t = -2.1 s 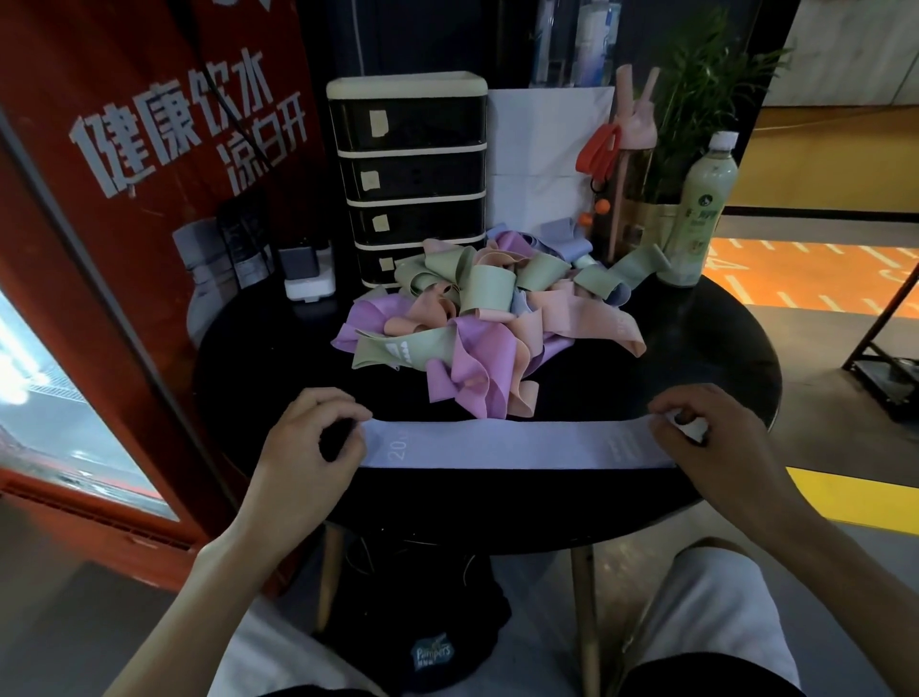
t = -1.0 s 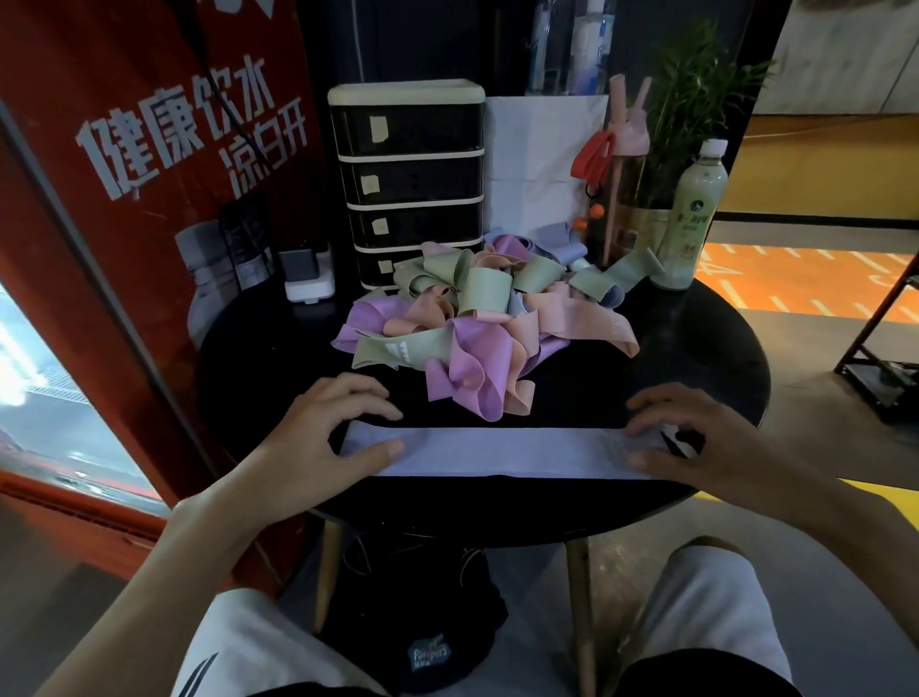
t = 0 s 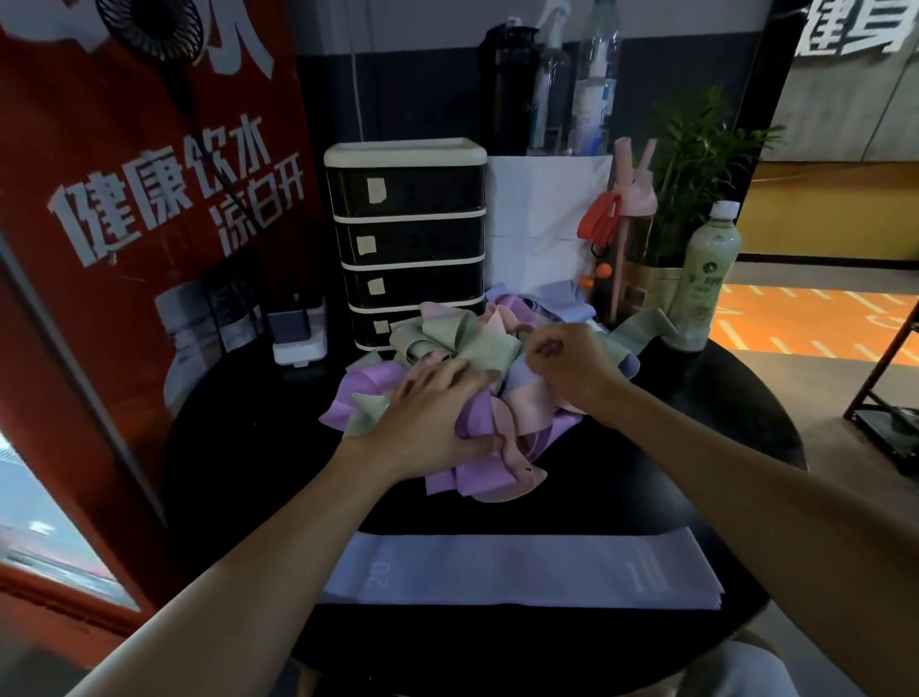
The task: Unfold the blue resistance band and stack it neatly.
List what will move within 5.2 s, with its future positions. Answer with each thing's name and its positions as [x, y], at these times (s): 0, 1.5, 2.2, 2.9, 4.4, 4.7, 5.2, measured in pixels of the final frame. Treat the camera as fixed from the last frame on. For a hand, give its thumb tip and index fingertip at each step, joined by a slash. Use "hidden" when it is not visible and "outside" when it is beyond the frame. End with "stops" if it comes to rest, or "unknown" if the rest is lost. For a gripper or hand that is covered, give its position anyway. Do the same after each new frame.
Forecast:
blue resistance band: [523, 374] [523, 255] [532, 265] [522, 374] [520, 572] stops
left hand: [501, 444]/[496, 373] [517, 196]/[528, 203] [498, 324]/[498, 325] [404, 415]/[415, 381] [357, 555]/[362, 538] [462, 564]/[457, 543] [518, 549]/[501, 547]
right hand: [538, 359]/[529, 365] [567, 100]/[567, 93] [632, 99]/[628, 90] [671, 291]/[667, 289] [680, 557]/[677, 556] [665, 564]/[657, 553] [651, 568]/[655, 568]

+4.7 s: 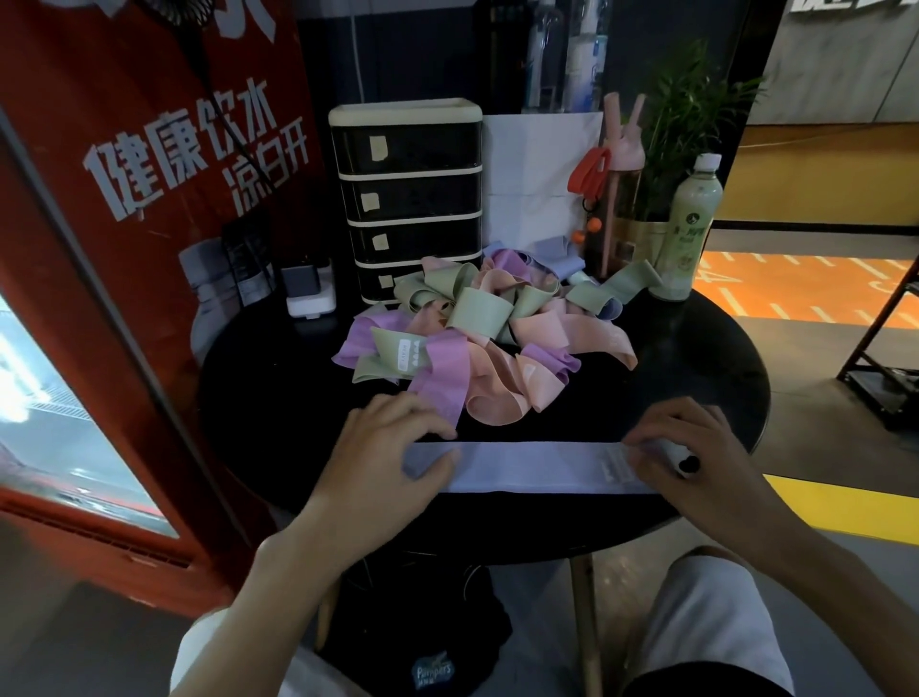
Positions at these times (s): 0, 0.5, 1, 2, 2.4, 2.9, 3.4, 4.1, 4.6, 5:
blue resistance band: hidden hidden hidden [556, 228] [545, 200] [549, 239] [514, 211] [502, 260] [499, 256] [490, 266]
left hand: [457, 453]/[453, 443] [505, 446]/[491, 447] [541, 324]/[533, 277] [537, 285]/[526, 253] [528, 200]/[520, 157] [519, 201]/[524, 170] [478, 170]/[488, 143] [496, 183]/[510, 163] [491, 107]/[492, 93] [489, 72]/[490, 91]
right hand: [631, 463]/[624, 453] [620, 467]/[621, 462] [586, 284]/[581, 291] [563, 202]/[564, 201] [551, 148]/[552, 148] [533, 164]/[539, 159] [528, 205]/[535, 159] [532, 152]/[512, 158] [531, 104]/[546, 146] [500, 131]/[494, 143]

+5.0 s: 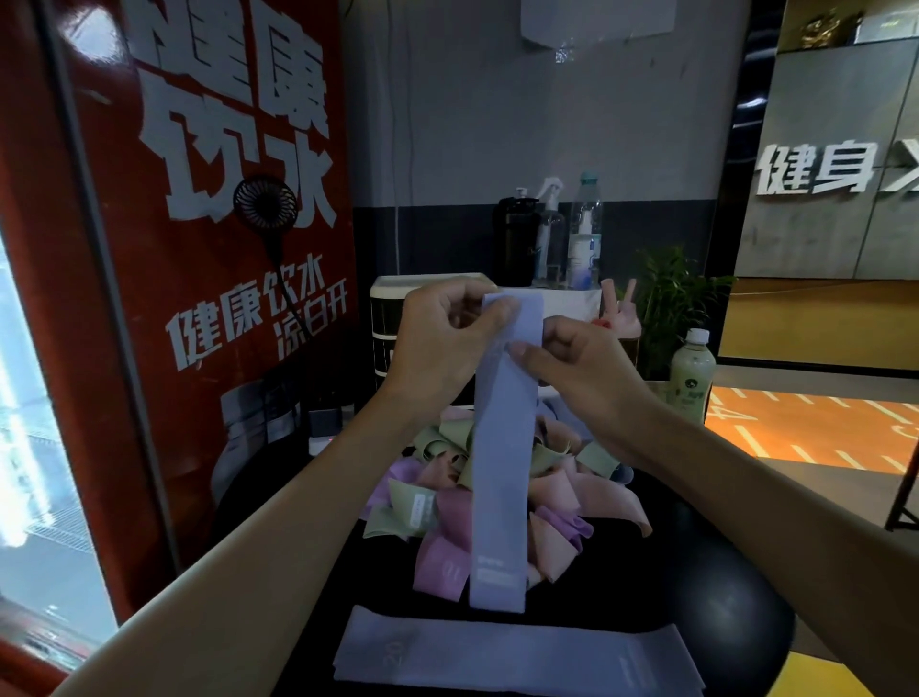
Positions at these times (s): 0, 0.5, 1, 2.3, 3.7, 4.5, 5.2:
blue resistance band: [504, 450] [499, 407] [468, 438] [516, 639] [525, 652] hidden hidden
left hand: [505, 302]/[506, 313] [464, 278]/[467, 287] [368, 331]/[372, 345] [355, 604]/[369, 600] [523, 611]/[524, 602] [555, 495]/[553, 440] [554, 471]/[548, 426]
right hand: [513, 341]/[508, 347] [487, 421]/[491, 384] [532, 496]/[519, 468] [667, 630]/[669, 620] [627, 623]/[632, 625] [542, 411]/[543, 427] [557, 412]/[555, 414]

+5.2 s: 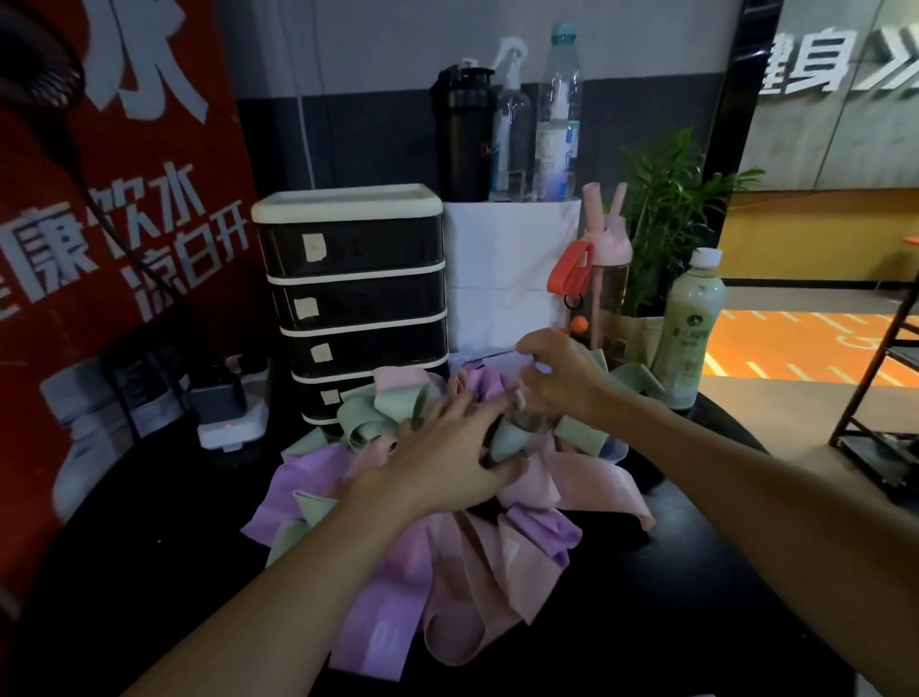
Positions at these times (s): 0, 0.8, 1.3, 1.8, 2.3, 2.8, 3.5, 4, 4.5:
blue resistance band: [505, 365] [557, 337] [550, 381] [502, 441] [546, 419] [510, 417] [456, 538] outside outside
left hand: [528, 458]/[518, 394] [540, 338]/[523, 300] [516, 341]/[493, 310] [488, 266]/[481, 265] [506, 252]/[508, 261] [434, 211]/[455, 231] [201, 391]/[209, 412] [206, 679]/outside outside
right hand: [528, 371]/[527, 375] [574, 299]/[563, 283] [570, 301]/[564, 281] [537, 320]/[531, 304] [552, 275]/[567, 331] [495, 401]/[489, 378] [634, 563]/[595, 537] [693, 683]/[695, 628] outside/[682, 667]

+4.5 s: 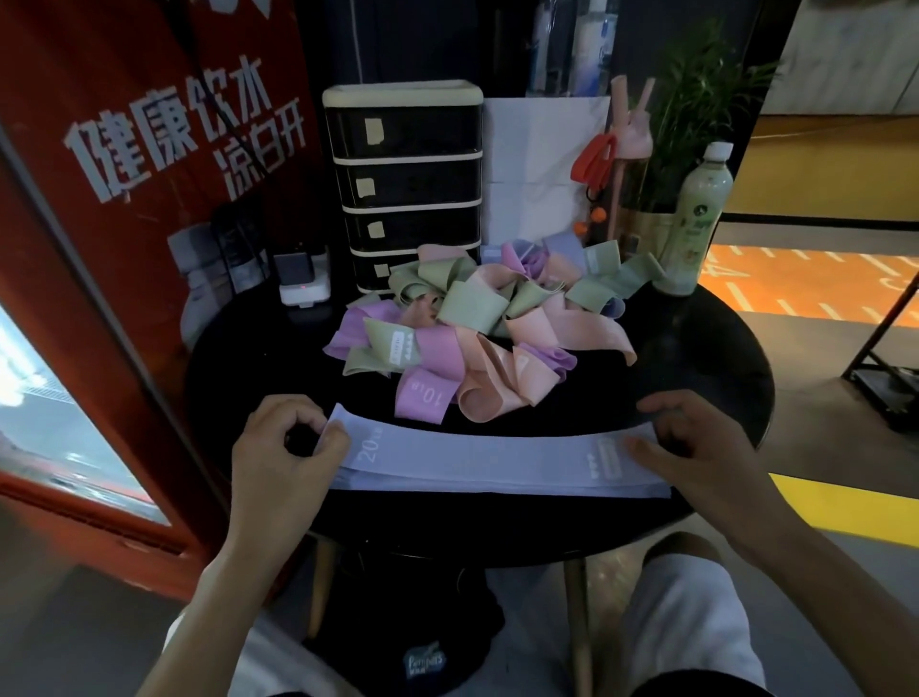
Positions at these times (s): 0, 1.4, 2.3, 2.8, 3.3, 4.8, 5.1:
blue resistance band: hidden hidden [600, 257] [615, 178] [573, 235] [491, 233] [485, 265]
left hand: [332, 434]/[326, 440] [573, 350]/[570, 309] [567, 307]/[574, 249] [607, 152]/[602, 85] [570, 51]/[585, 21] [376, 66]/[377, 69] [323, 150]/[318, 152]
right hand: [624, 441]/[632, 414] [635, 332]/[640, 332] [645, 226]/[642, 225] [649, 131]/[641, 123] [613, 79]/[602, 68] [535, 273]/[518, 246] [601, 304]/[579, 279]

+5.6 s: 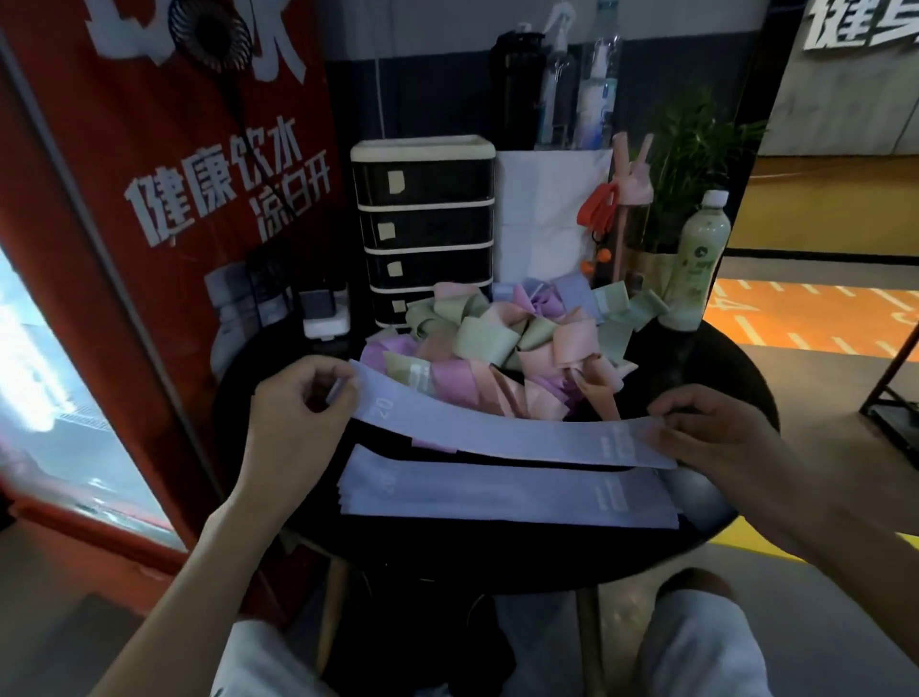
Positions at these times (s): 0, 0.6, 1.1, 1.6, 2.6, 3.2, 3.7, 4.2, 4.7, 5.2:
blue resistance band: [503, 435] [501, 488] [506, 493] [506, 493] [640, 483] stops
blue resistance band: hidden hidden hidden hidden [576, 292] [576, 292] [576, 292] [584, 289] [596, 241] [585, 240]
left hand: [349, 379]/[358, 377] [360, 459]/[367, 450] [357, 482]/[371, 473] [469, 497]/[465, 495] [574, 357]/[579, 344] [567, 365]/[579, 338] [565, 365]/[579, 340] [569, 360]/[579, 333] [574, 251]/[567, 215] [574, 174]/[579, 178]
right hand: [640, 430]/[646, 420] [645, 472]/[633, 470] [640, 483]/[628, 476] [635, 497]/[630, 487] [608, 321]/[608, 322] [596, 331]/[589, 320] [593, 336]/[585, 332] [609, 300]/[602, 305] [632, 214]/[620, 219] [618, 158]/[605, 162]

